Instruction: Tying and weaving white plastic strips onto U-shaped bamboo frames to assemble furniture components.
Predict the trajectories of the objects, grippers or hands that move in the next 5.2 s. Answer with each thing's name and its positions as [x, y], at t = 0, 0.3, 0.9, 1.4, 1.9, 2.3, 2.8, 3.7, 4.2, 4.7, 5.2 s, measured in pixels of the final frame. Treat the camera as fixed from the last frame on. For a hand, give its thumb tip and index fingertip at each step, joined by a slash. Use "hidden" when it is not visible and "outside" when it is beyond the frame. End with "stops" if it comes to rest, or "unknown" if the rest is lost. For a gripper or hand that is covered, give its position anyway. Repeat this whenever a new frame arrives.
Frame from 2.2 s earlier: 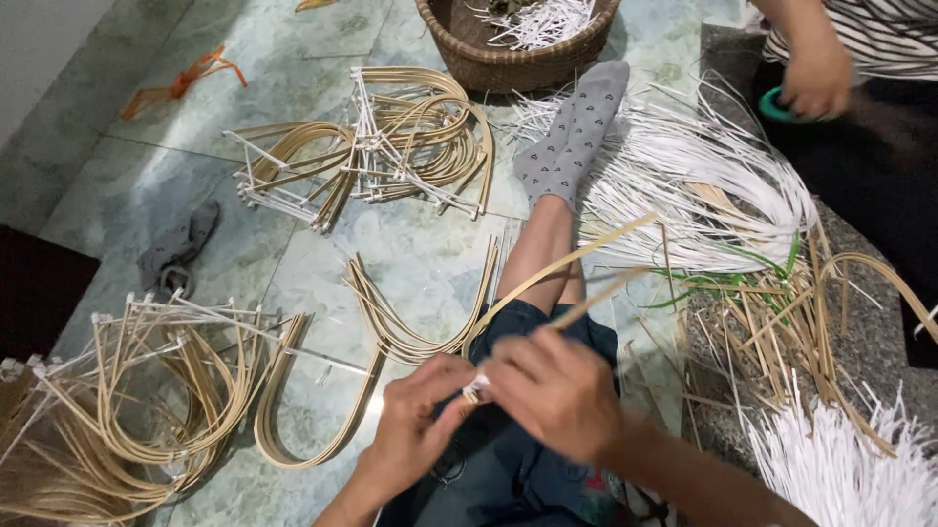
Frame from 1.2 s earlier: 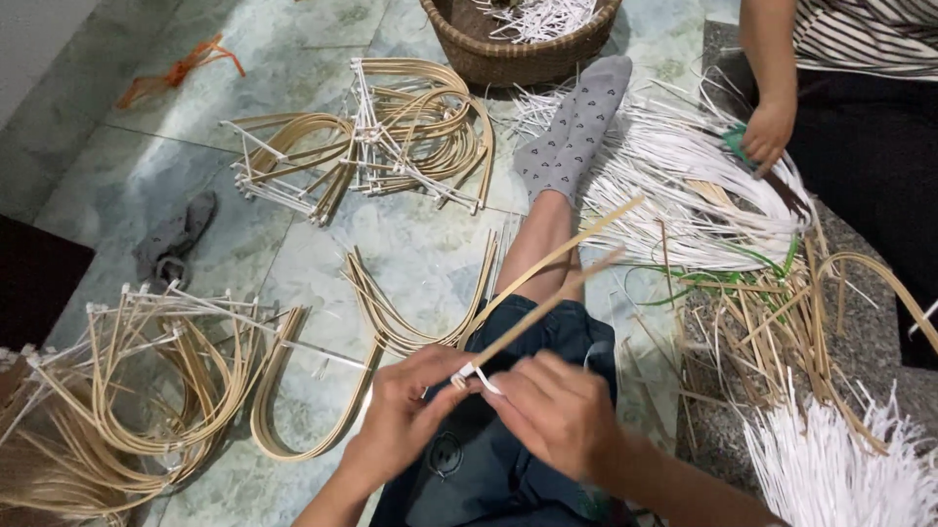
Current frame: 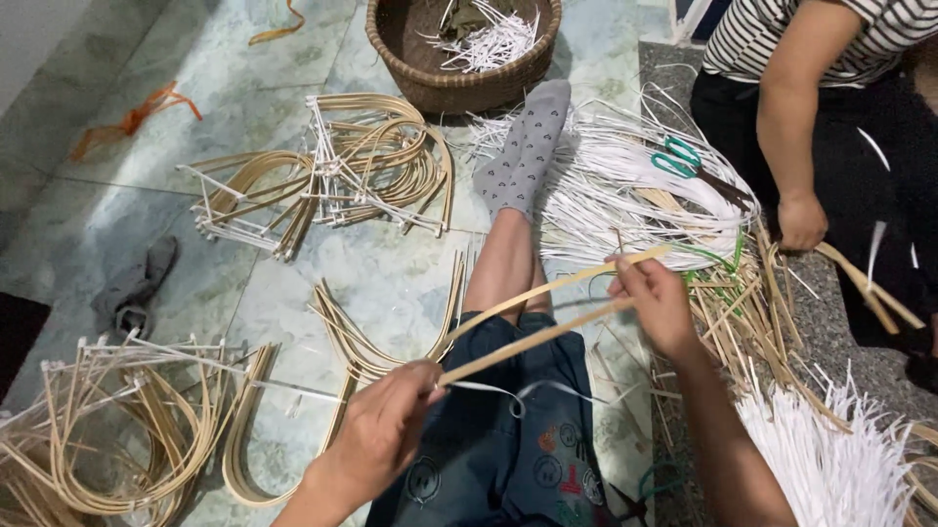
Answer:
U-shaped bamboo frame: [476, 322] [458, 317] [423, 300] [477, 372] [463, 318] [484, 344] [434, 327] [497, 347] [479, 358] [456, 339] [452, 350]
white plastic strip: [516, 401] [522, 390] [493, 375] [530, 372] [549, 379] [581, 384] [533, 433] [540, 427] [542, 398] [536, 391] [548, 369]
left hand: [434, 394]/[430, 377] [433, 373]/[431, 357] [461, 356]/[466, 326] [490, 445]/[488, 434] [480, 362]/[498, 346] [508, 424]/[520, 413] [476, 391]/[490, 373] [489, 416]/[500, 403] [484, 446]/[494, 432] [459, 399]/[464, 384] [463, 417]/[472, 402]
right hand: [623, 269]/[611, 273] [587, 293]/[574, 294] [513, 411]/[501, 415] [562, 322]/[548, 330] [611, 458]/[601, 423] [650, 371]/[635, 352] unknown

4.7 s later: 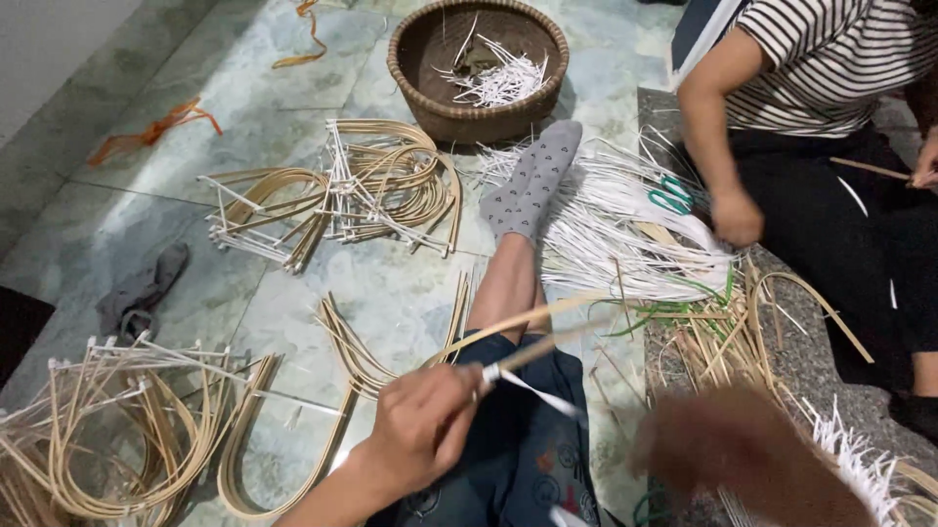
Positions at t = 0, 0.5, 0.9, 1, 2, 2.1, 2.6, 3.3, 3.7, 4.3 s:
U-shaped bamboo frame: [469, 340] [466, 348] [476, 350] [485, 353] [439, 294] [465, 308] [446, 307] [431, 278] [506, 316] [521, 327]
white plastic strip: [539, 395] [554, 372] [567, 388] [567, 375] [485, 425] [480, 425] [505, 406] [488, 356] [524, 388] [536, 417]
left hand: [469, 397]/[477, 382] [474, 413]/[485, 397] [495, 435]/[509, 419] [497, 445]/[513, 431] [449, 384]/[450, 360] [452, 387]/[454, 357] [450, 420]/[465, 406] [413, 333]/[418, 310] [497, 364]/[519, 332] [503, 402]/[535, 368]
right hand: [666, 415]/[657, 443] [632, 409]/[611, 415] [618, 335]/[605, 356] [606, 305]/[594, 330] [499, 495]/outside [492, 498]/outside [540, 424]/[537, 433] [752, 468]/[758, 454] [547, 426]/[528, 419] [556, 473]/[546, 469]

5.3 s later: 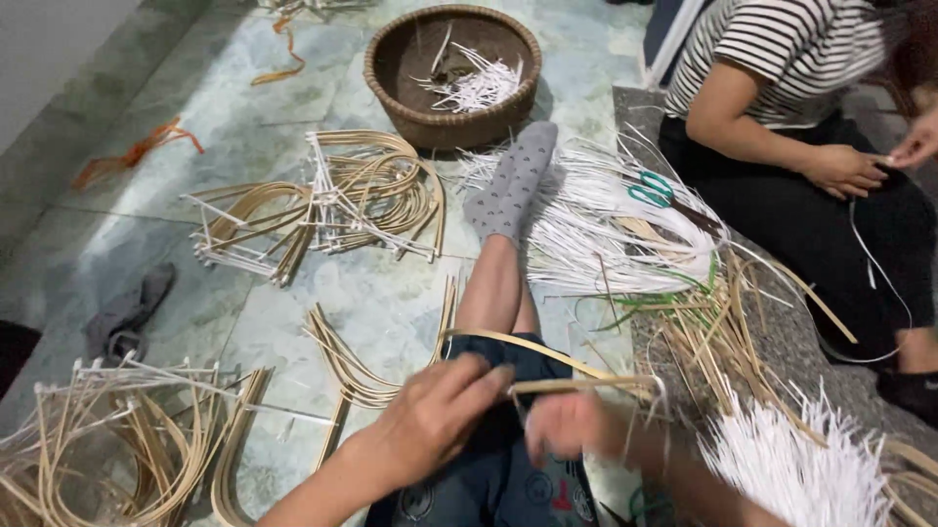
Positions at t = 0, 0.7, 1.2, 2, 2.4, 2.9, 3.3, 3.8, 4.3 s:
U-shaped bamboo frame: [469, 332] [424, 304] [419, 309] [449, 336] [395, 347] [394, 346] [394, 342] [431, 349] [432, 350]
white plastic strip: [520, 410] [518, 430] [517, 435] [455, 447] [465, 367] [464, 312] [454, 313] [487, 346] [475, 352]
left hand: [481, 408]/[506, 375] [475, 393]/[502, 351] [474, 395]/[499, 356] [427, 381]/[438, 340] [441, 413]/[438, 393] [437, 400]/[432, 380] [433, 401]/[427, 378] [406, 383]/[406, 357] [407, 392]/[410, 360]
right hand: [544, 431]/[541, 442] [547, 504]/[547, 510] [562, 489]/[561, 496] [490, 526]/[476, 518] [505, 311]/[502, 329] [500, 235]/[494, 259] [482, 236]/[479, 260] [504, 355]/[495, 339] [519, 335]/[515, 307]

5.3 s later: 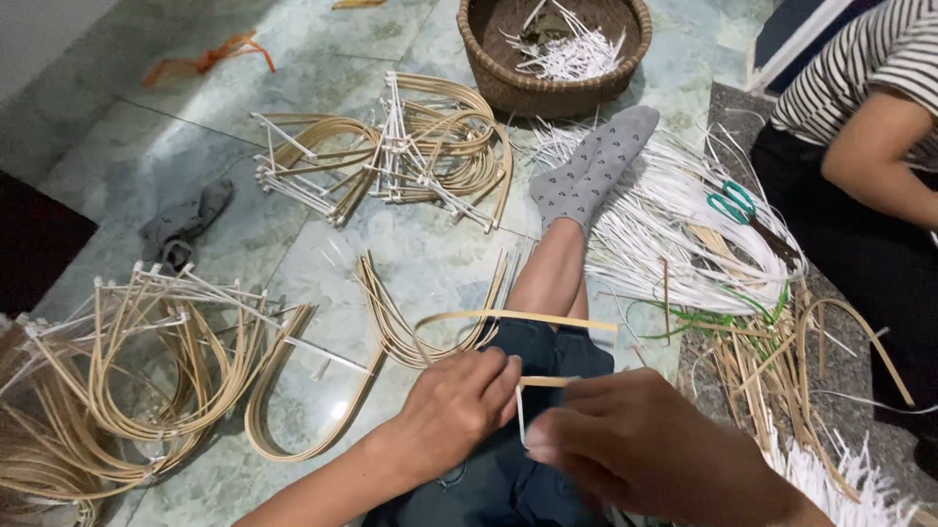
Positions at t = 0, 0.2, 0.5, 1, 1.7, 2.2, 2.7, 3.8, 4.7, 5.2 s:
U-shaped bamboo frame: [440, 316] [438, 312] [449, 328] [456, 329] [426, 324] [415, 314] [407, 315] [425, 327] stops
white plastic strip: [520, 413] [533, 359] [506, 401] [509, 409] [535, 370] [531, 366] [536, 353] [546, 353] [522, 355] [542, 351]
left hand: [511, 398]/[515, 364] [514, 405]/[508, 392] [476, 383]/[497, 340] [473, 392]/[503, 348] [495, 407]/[504, 378] [492, 406]/[501, 372] [490, 401]/[506, 366] [514, 410]/[511, 385] [498, 401]/[501, 381] [509, 417]/[516, 389]
right hand: [552, 425]/[563, 424] [554, 325]/[547, 332] [528, 438]/[521, 447] [537, 455]/[518, 456] [568, 371]/[560, 372] [553, 374]/[548, 371] [577, 342]/[560, 354] [571, 321]/[559, 333] [545, 341]/[539, 333] [572, 313]/[559, 328]

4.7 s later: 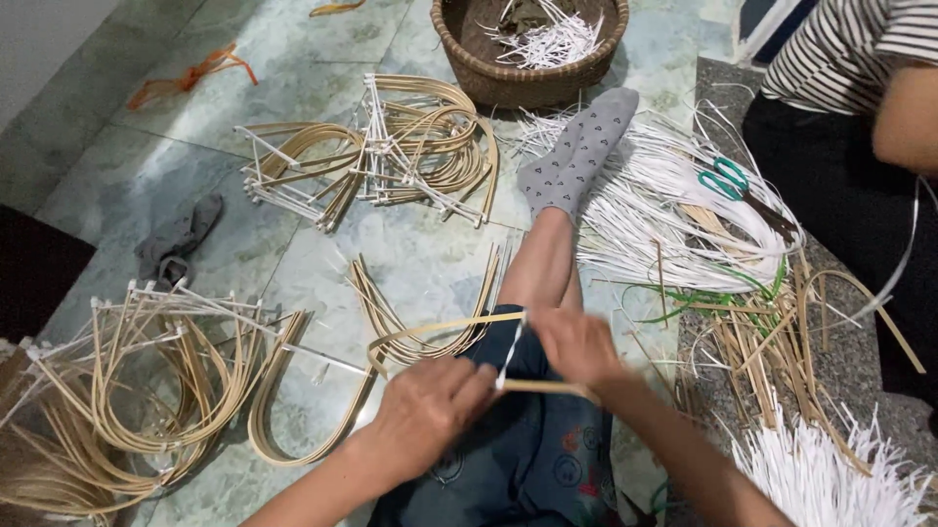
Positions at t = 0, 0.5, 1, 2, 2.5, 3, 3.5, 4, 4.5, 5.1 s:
U-shaped bamboo frame: [403, 332] [407, 330] [405, 318] [402, 332] [416, 320] [422, 315] [419, 316] [416, 314] [410, 309] [413, 320]
white plastic strip: [513, 347] [533, 341] [519, 388] [514, 381] [542, 390] [543, 368] [551, 363] [541, 360] [535, 351] [523, 366]
left hand: [490, 396]/[490, 376] [502, 411]/[507, 383] [496, 406]/[505, 374] [480, 393]/[492, 354] [495, 402]/[509, 363] [499, 407]/[513, 370] [508, 411]/[519, 383] [508, 411]/[514, 388] [506, 407]/[516, 379] [496, 408]/[506, 378]
right hand: [538, 330]/[532, 323] [562, 301]/[551, 317] [535, 383]/[527, 393] [538, 399]/[528, 402] [564, 410]/[564, 415] [565, 381]/[558, 394] [573, 360]/[565, 372] [577, 334]/[566, 358] [559, 333]/[554, 355] [543, 362]/[536, 363]

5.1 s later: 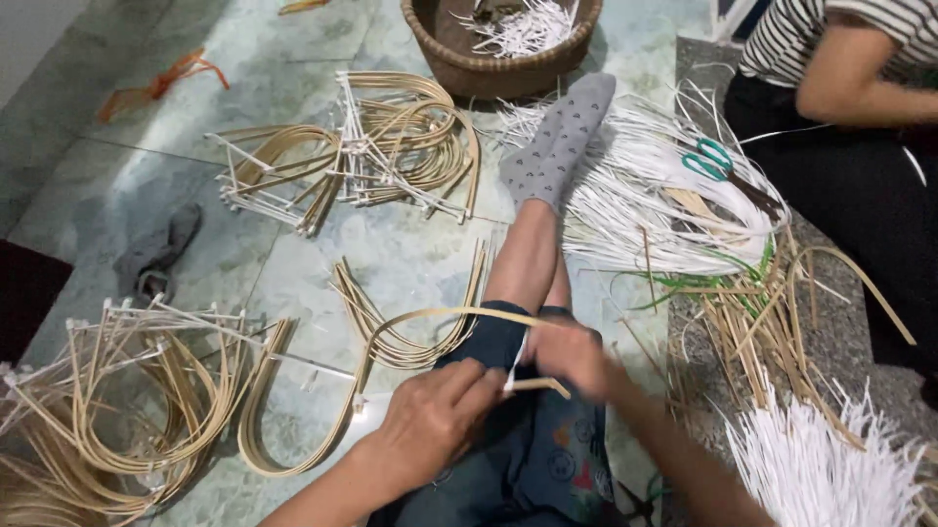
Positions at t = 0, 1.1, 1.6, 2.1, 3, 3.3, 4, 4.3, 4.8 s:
white plastic strip: [517, 359] [543, 375] [539, 385] [522, 413] [561, 354] [546, 342] [532, 351] [544, 434] [538, 354]
left hand: [490, 402]/[499, 373] [488, 383]/[497, 358] [517, 380]/[518, 348] [485, 378]/[508, 333] [518, 386]/[513, 363] [532, 400]/[527, 375] [505, 396]/[514, 368] [498, 390]/[520, 356] [519, 403]/[519, 377]
right hand: [539, 354]/[532, 355] [575, 398]/[569, 413] [562, 391]/[555, 391] [548, 461]/[538, 478] [628, 388]/[615, 403] [582, 294]/[561, 311] [561, 357]/[570, 365] [528, 398]/[520, 382] [558, 329]/[549, 342]

